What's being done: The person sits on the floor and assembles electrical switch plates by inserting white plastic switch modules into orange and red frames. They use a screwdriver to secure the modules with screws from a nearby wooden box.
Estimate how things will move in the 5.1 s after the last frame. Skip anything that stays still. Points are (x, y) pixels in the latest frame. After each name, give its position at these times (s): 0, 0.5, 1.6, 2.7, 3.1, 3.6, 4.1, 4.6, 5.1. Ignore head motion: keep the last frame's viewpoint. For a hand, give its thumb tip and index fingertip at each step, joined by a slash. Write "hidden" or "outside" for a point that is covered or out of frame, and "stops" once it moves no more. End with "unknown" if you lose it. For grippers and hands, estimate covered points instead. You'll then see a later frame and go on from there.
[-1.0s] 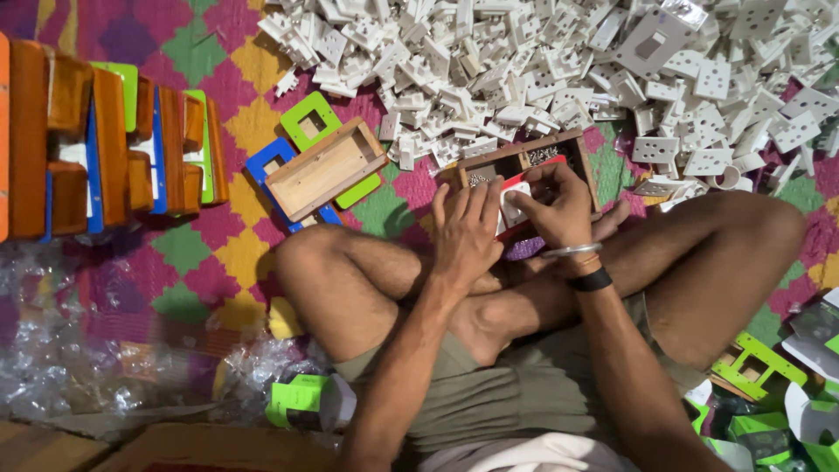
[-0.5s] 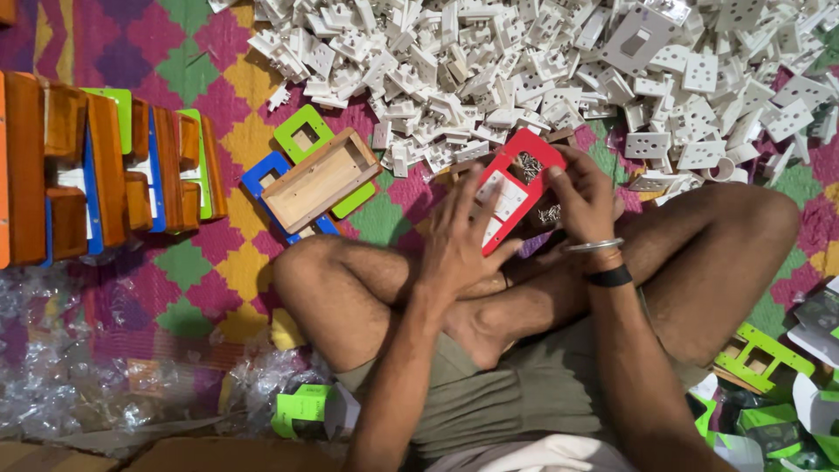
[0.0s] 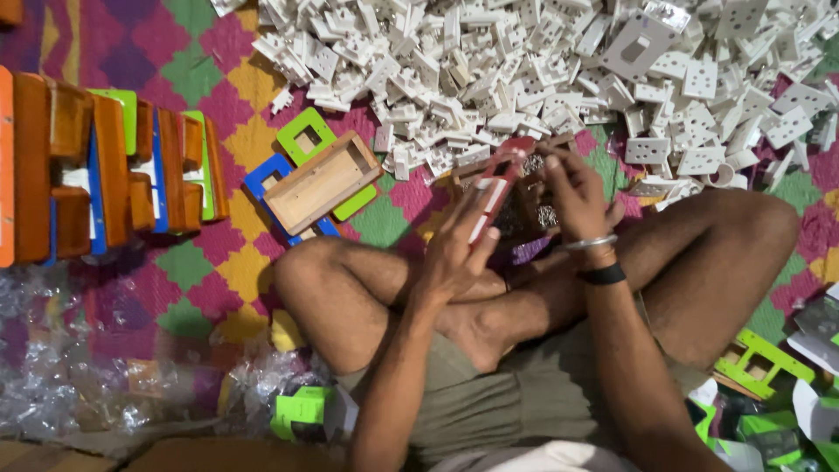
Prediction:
red switch plate with white modules: (496, 190) (450, 169) (484, 182) (472, 180) (470, 180) (455, 173) (462, 174) (476, 177) (471, 178)
left hand: (494, 226)/(491, 179) (409, 197)/(447, 175) (447, 204)/(473, 199) (430, 197)/(461, 184) (430, 200)/(466, 181) (417, 197)/(450, 174) (428, 201)/(456, 182) (443, 205)/(467, 199) (437, 203)/(463, 193)
right hand: (551, 162)/(541, 148) (484, 222)/(485, 218) (506, 184)/(500, 183) (501, 212)/(497, 187) (511, 208)/(503, 188) (490, 225)/(494, 226) (494, 200)/(497, 196) (494, 194)/(489, 194) (487, 200)/(490, 193)

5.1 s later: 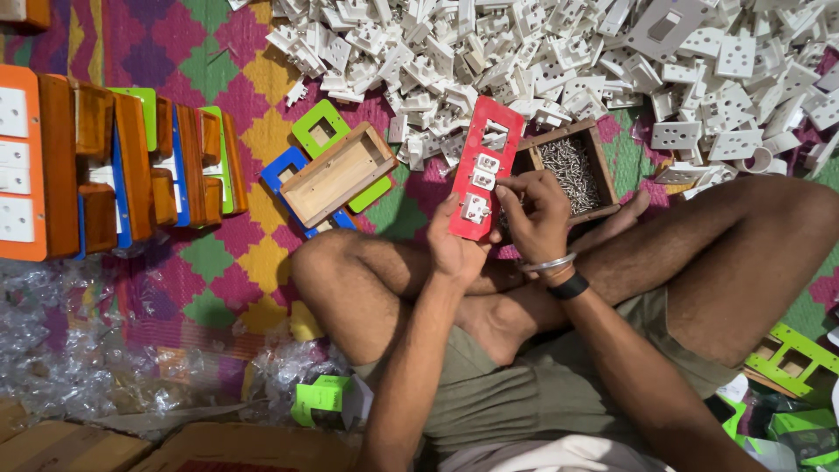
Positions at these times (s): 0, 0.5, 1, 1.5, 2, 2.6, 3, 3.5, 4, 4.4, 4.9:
red switch plate with white modules: (485, 168) (480, 167) (475, 165) (471, 164) (490, 168) (518, 185) (517, 186) (514, 185) (519, 188) stops
left hand: (450, 194)/(478, 184) (439, 191)/(470, 174) (435, 189)/(466, 174) (438, 192)/(463, 176) (461, 196)/(482, 191) (496, 210)/(508, 173) (497, 211)/(507, 170) (492, 211)/(504, 171) (495, 211)/(508, 174) (502, 213)/(514, 177) (504, 215)/(513, 177)
right hand: (502, 191)/(505, 183) (496, 203)/(503, 180) (491, 214)/(493, 180) (509, 205)/(510, 193) (505, 217)/(509, 209) (537, 179)/(533, 173) (532, 181)/(531, 174) (522, 183)/(529, 178) (535, 169)/(545, 172) (539, 167)/(546, 169) (531, 179)/(541, 177)

